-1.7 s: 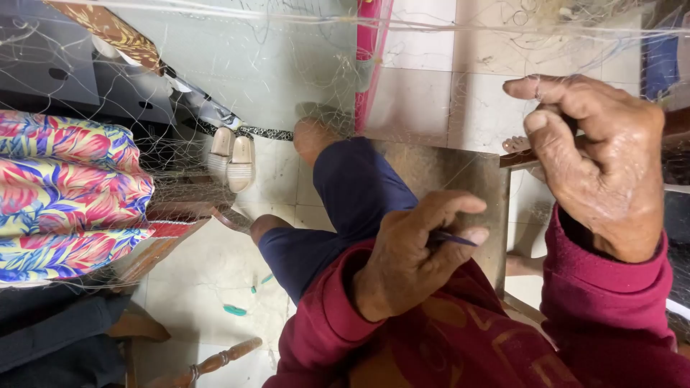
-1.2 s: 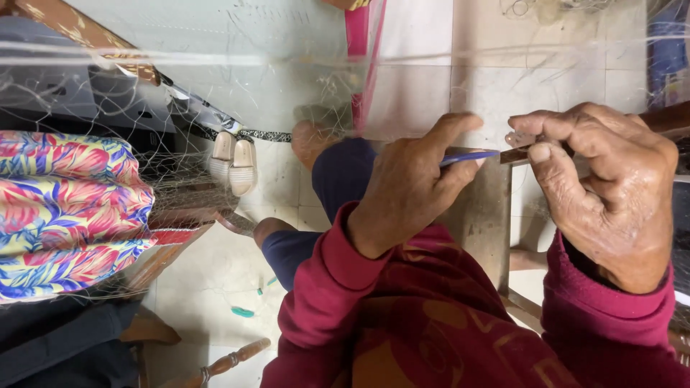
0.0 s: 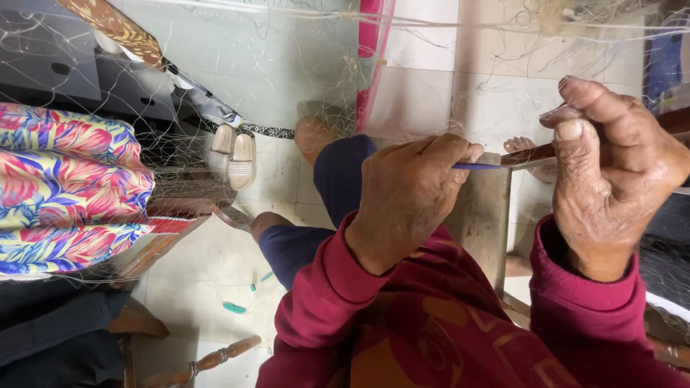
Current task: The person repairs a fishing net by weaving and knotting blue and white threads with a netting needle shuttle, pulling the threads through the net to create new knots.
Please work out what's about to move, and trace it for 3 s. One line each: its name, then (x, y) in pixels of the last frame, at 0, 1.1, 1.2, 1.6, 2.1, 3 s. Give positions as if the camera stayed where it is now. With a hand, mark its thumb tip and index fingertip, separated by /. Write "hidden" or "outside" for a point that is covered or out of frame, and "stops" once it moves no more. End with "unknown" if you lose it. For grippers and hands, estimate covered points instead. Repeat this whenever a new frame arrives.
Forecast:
blue netting needle: (470, 166) (462, 200) (462, 204) (458, 201) (460, 215) (477, 223)
left hand: (467, 164)/(466, 154) (482, 175)/(466, 183) (483, 175)/(456, 197) (482, 182)/(481, 166) (485, 194)/(481, 179) (492, 210)/(490, 192)
right hand: (559, 115)/(575, 88) (593, 111)/(601, 116) (593, 112)/(601, 119) (587, 117)/(596, 121) (569, 142)/(552, 123) (558, 143)/(568, 144)

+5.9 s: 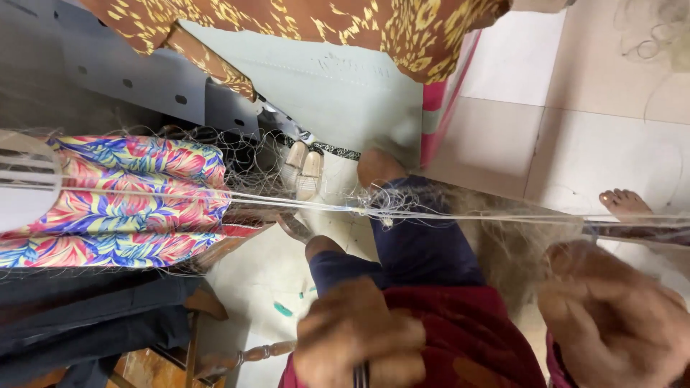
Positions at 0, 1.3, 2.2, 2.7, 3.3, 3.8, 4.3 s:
blue netting needle: (360, 373) (285, 199) (258, 269) (275, 236) (192, 214) (226, 243) (477, 284)
clear fishing net with white edge cord: (377, 205) (352, 141) (301, 122) (285, 131) (307, 149) (356, 159) (374, 150)
left hand: (431, 358)/(416, 346) (299, 169)/(240, 145) (284, 239)/(285, 230) (300, 201)/(278, 154) (191, 167)/(103, 143) (240, 193)/(174, 166) (506, 254)/(496, 212)
right hand: (597, 266)/(603, 275) (610, 202)/(622, 211) (621, 205)/(629, 216) (616, 189)/(608, 197) (602, 203)/(605, 202) (632, 248)/(638, 236) (619, 240)/(632, 236)

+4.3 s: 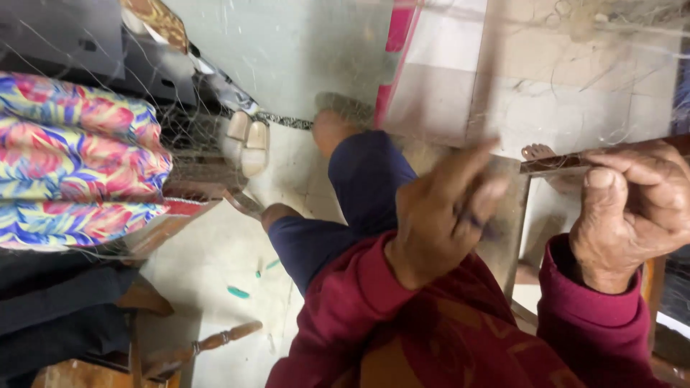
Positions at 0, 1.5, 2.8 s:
blue netting needle: (470, 219) (425, 187) (377, 180)
clear fishing net with white edge cord: (345, 92) (332, 81) (368, 82)
left hand: (497, 184)/(486, 139) (463, 181)/(457, 176) (420, 162)/(416, 162)
right hand: (590, 164)/(598, 160) (516, 138)/(539, 101) (491, 190)/(531, 139)

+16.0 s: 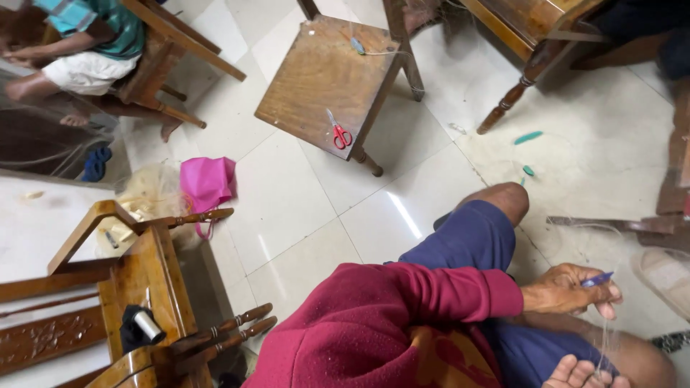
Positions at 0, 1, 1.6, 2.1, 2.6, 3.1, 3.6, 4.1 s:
blue netting needle: (593, 281) (559, 254) (565, 208) (574, 342) (555, 366) (544, 244) (598, 236) (606, 232)
clear fishing net with white edge cord: (607, 339) (598, 354) outside (593, 347) (601, 308) (671, 328) (650, 322) (648, 343)
left hand: (616, 293)/(621, 299) (581, 269)/(587, 269) (588, 223)/(596, 225) (581, 363)/(591, 359) (560, 387)/(577, 383) (576, 252)/(586, 259) (634, 242)/(652, 250) (648, 228)/(678, 236)
right hand: outside/(634, 368) outside outside outside (587, 345)/(585, 340) outside (643, 332)/(646, 311) (609, 363)/(626, 345)

